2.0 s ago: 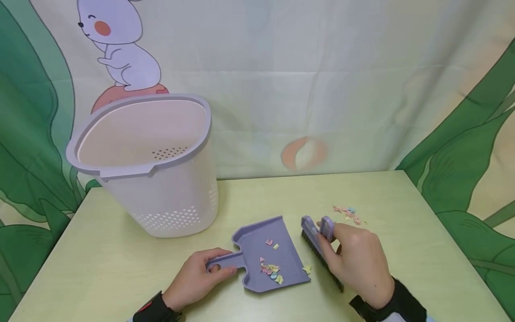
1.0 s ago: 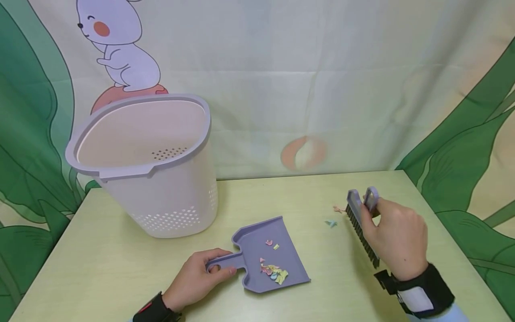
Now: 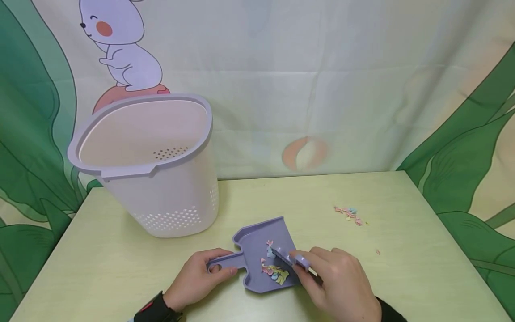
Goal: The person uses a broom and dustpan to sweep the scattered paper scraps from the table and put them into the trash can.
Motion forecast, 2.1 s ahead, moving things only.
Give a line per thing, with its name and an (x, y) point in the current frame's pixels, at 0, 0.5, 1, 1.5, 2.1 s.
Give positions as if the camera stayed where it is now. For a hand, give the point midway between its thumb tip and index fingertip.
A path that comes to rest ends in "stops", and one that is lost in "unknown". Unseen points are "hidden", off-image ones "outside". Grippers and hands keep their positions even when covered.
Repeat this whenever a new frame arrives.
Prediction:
purple dustpan: (266, 255) (269, 257) (268, 251) (257, 223) hidden
purple hand brush: (295, 265) (311, 251) (332, 235) (340, 238) hidden
paper scraps, mostly yellow with blue and pink: (274, 272) (273, 271) (272, 265) (265, 242) hidden
left hand: (234, 253) (234, 254) (232, 248) (211, 224) unknown
right hand: (284, 250) (305, 232) (323, 214) (326, 210) unknown

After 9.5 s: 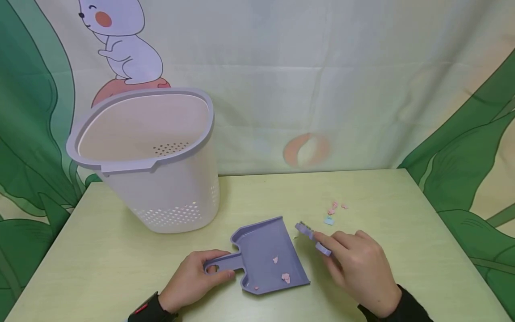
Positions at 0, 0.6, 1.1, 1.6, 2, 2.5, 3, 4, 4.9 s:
purple hand brush: (315, 240) (291, 274) (337, 224) (338, 226) (309, 256) (323, 243) (351, 214) (294, 273) (350, 215)
paper scraps, mostly pink with blue and yellow: (332, 212) (332, 212) (332, 212) (332, 212) (332, 212) (332, 212) (332, 212) (274, 272) (271, 272)
right hand: (305, 234) (290, 261) (325, 216) (324, 221) (298, 244) (316, 231) (333, 206) (291, 260) (337, 205)

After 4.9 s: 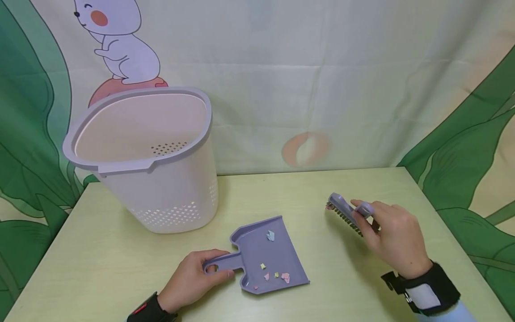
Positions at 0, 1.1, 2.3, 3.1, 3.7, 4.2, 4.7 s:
purple hand brush: (349, 214) (301, 267) (341, 221) (312, 249) (350, 205) (329, 220) (309, 248)
right hand: (336, 204) (297, 247) (328, 214) (310, 232) (335, 200) (318, 216) (309, 234)

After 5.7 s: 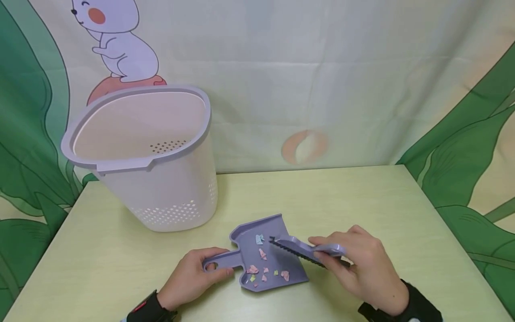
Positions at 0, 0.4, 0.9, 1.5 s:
purple hand brush: (304, 250) (335, 240) (314, 260) hidden
right hand: (301, 239) (322, 218) (308, 230) unknown

